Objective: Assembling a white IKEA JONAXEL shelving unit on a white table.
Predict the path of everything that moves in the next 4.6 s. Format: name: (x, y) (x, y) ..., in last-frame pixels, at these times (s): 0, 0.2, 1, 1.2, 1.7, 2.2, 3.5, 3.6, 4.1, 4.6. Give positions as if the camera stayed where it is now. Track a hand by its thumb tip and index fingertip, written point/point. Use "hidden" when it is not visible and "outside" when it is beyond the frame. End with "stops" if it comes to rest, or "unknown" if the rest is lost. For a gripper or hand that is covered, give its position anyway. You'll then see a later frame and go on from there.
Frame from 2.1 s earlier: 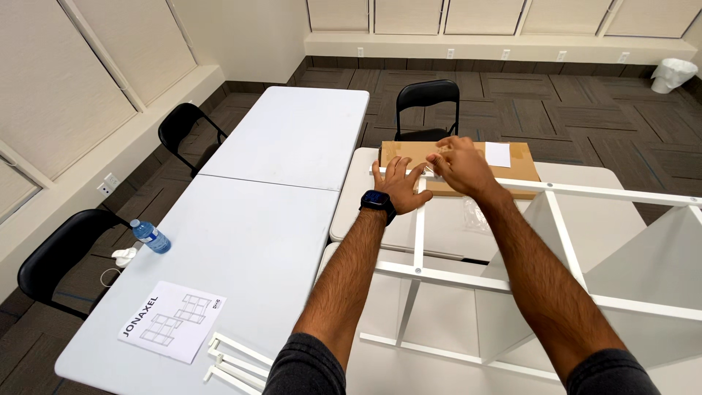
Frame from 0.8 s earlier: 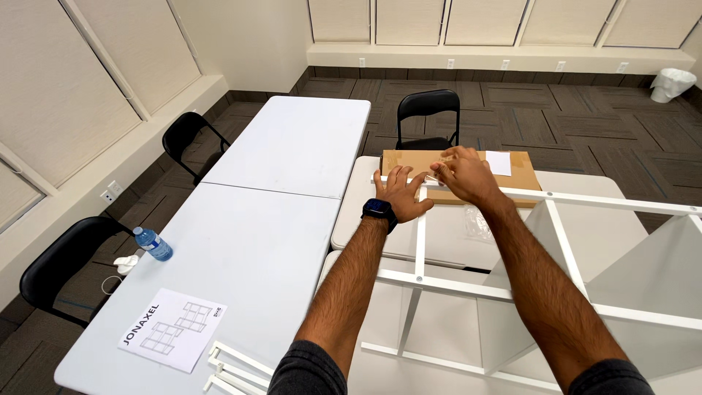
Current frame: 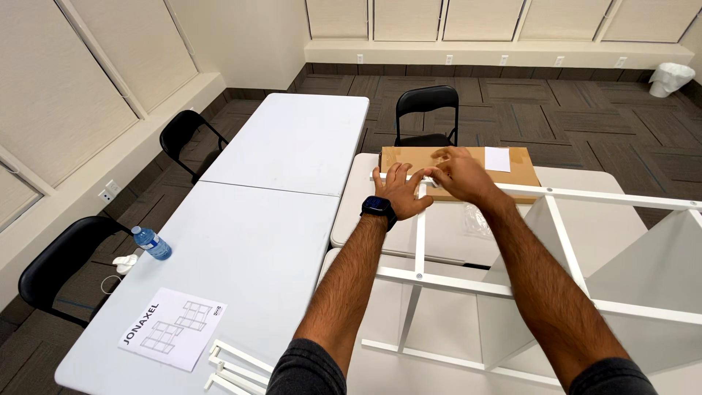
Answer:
small metal Allen key: (432, 171) (427, 176) (421, 178) (421, 177) (415, 178) (418, 175) outside hidden hidden hidden
left hand: (432, 197)/(424, 174) (431, 197)/(424, 174) (433, 198)/(421, 178) (432, 198)/(422, 180) (433, 198)/(423, 178) (431, 205)/(417, 176) outside (432, 394)/(441, 389) (342, 366)/(344, 360) (285, 347)/(288, 344)
right hand: (424, 169)/(437, 184) (424, 180)/(430, 186) (410, 185)/(423, 175) (411, 180)/(425, 175) (424, 174)/(422, 172) (431, 174)/(430, 172) outside outside outside/(379, 388) outside

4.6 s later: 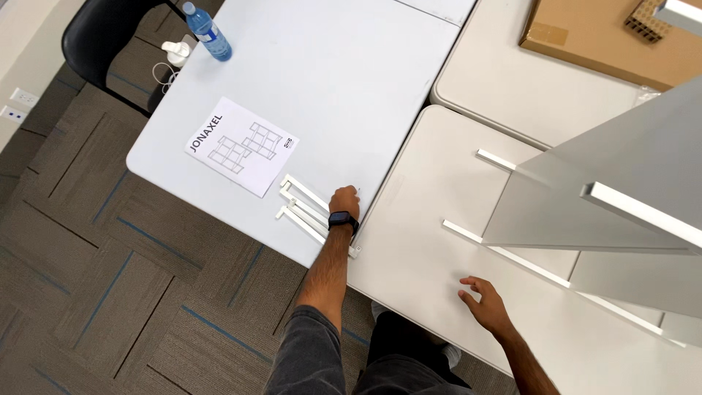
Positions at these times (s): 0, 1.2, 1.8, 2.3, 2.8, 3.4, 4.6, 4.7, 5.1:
white three-shelf unit: (609, 208) (609, 208) (589, 174) (596, 177) (623, 184) (691, 184) outside outside (636, 169)
left hand: (352, 198)/(355, 195) (509, 245)/(499, 222) (521, 209)/(511, 210) (507, 217)/(496, 220) (484, 249)/(468, 231) (483, 227)/(470, 231) outside outside outside
right hand: (461, 292)/(460, 282) outside outside outside (681, 264)/outside outside outside outside outside

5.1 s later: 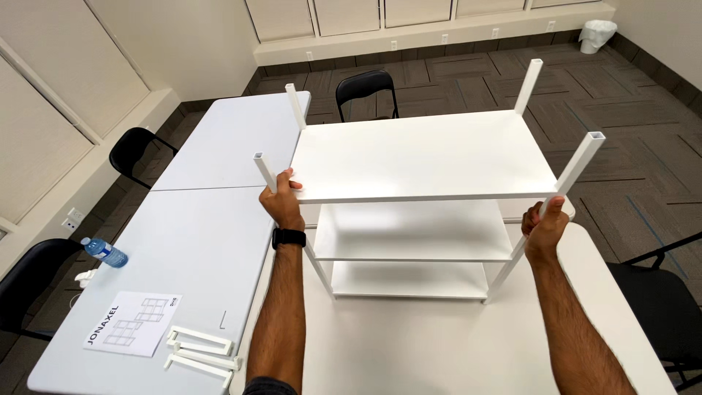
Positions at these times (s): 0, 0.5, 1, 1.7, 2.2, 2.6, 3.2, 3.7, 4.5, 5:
white three-shelf unit: (415, 214) (410, 213) (355, 266) stops
white U-shaped end bar: (205, 359) (205, 359) (205, 359) (205, 359) (205, 359) (205, 359) (205, 359) (222, 357) (200, 348) (206, 333)
white U-shaped end bar: (200, 366) (200, 366) (200, 366) (200, 366) (200, 366) (200, 366) (200, 366) (203, 367) (189, 378) (170, 378)
left hand: (288, 172)/(297, 181) (287, 180)/(299, 181) (284, 229)/(271, 219) (235, 383)/(232, 381) outside outside (226, 392)/(225, 390) (238, 386)/(237, 387) outside/(217, 390) (187, 391)/(197, 386)
right hand: (562, 198)/(540, 222) (561, 194)/(540, 218) (531, 251)/(526, 251) (313, 340)/(316, 338) (239, 358)/(239, 354) (230, 352)/(232, 346) (237, 358)/(240, 344) (255, 358)/(256, 357) (221, 361)/(225, 362) (231, 361)/(228, 355)

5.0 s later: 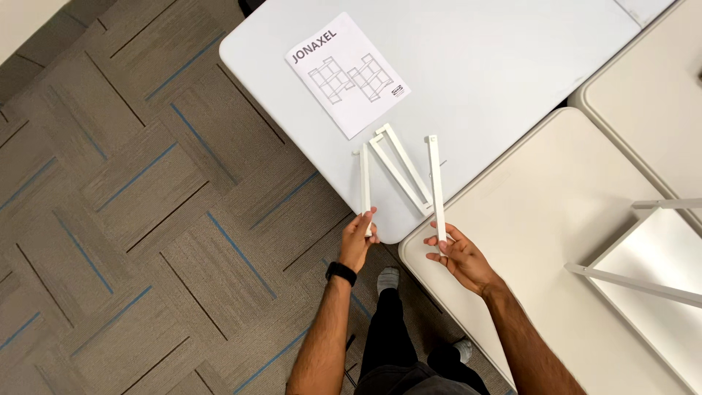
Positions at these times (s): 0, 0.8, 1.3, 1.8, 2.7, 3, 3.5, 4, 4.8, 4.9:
white three-shelf unit: (653, 274) (653, 274) (653, 274) (653, 274) (653, 274) (653, 274) outside outside outside outside
white U-shaped end bar: (437, 189) (467, 200) (512, 228) (565, 284) outside outside outside outside outside outside
white U-shaped end bar: (365, 190) (370, 191) (383, 188) (386, 187) (412, 204) stops
left hand: (370, 212)/(375, 209) (397, 219)/(392, 216) (401, 220)/(396, 211) (408, 213)/(396, 206) outside outside outside outside outside outside
right hand: (440, 243)/(433, 224) (463, 252)/(461, 230) (499, 277)/(499, 257) (537, 330)/(541, 306) outside outside outside outside outside outside

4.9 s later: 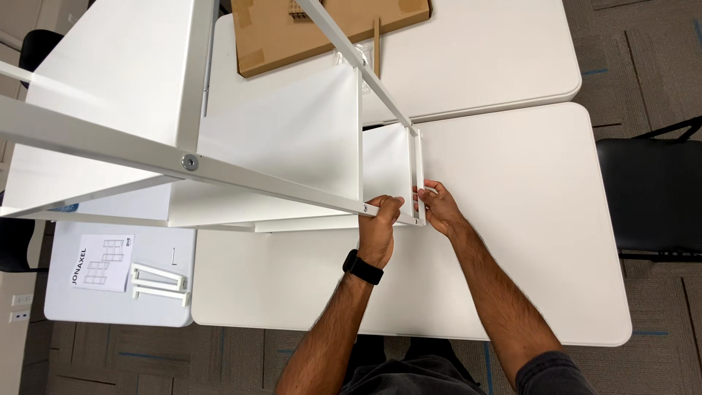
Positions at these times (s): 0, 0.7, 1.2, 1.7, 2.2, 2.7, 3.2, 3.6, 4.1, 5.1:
white three-shelf unit: (252, 154) (246, 153) (237, 155) (235, 155) (235, 157) (231, 153) (246, 156) (270, 150) (280, 153) (275, 162)
white U-shaped end bar: (420, 178) (428, 186) (437, 192) (418, 190) (414, 188) (411, 186) (417, 186) (420, 183) (428, 185) (434, 185)
left hand: (402, 199)/(387, 215) (390, 205)/(376, 222) (379, 209)/(365, 224) (376, 211)/(361, 227) (377, 210)/(361, 226) (374, 210)/(358, 226) (396, 213)/(379, 229) (414, 211)/(397, 225) (424, 215)/(408, 228) (417, 220)/(402, 233)
right hand: (418, 190)/(422, 182) (426, 197)/(425, 190) (435, 191)/(427, 191) (420, 191)/(410, 190) (415, 188)/(406, 187) (413, 188)/(403, 187) (416, 191)/(411, 190) (411, 197)/(416, 190) (416, 203)/(424, 195) (420, 201)/(425, 194)

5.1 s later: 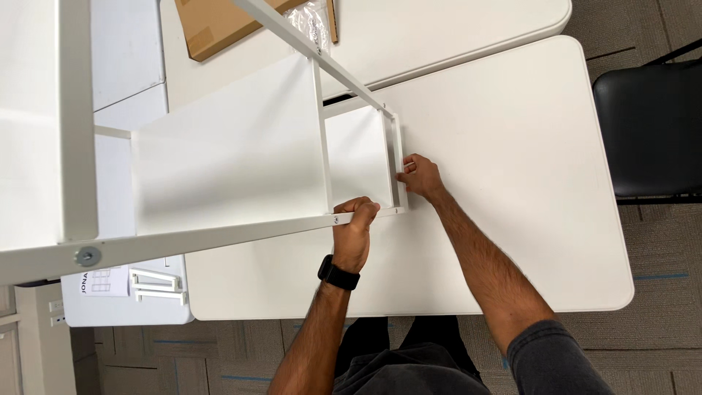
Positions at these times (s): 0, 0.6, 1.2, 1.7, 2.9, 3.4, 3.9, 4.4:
white three-shelf unit: (225, 159) (227, 157) (234, 155) (242, 159) (237, 139) stops
left hand: (378, 206)/(360, 224) (378, 205)/(359, 223) (391, 203)/(372, 219) (399, 201)/(380, 216) (379, 218)/(372, 199) (245, 295)/(246, 299) (199, 361)/(201, 365) (149, 361)/(151, 363)
right hand: (396, 176)/(403, 166) (395, 174)/(401, 164) (395, 175)/(406, 166) (397, 172)/(408, 169) (428, 207)/(432, 201) (265, 349)/(277, 364) unknown

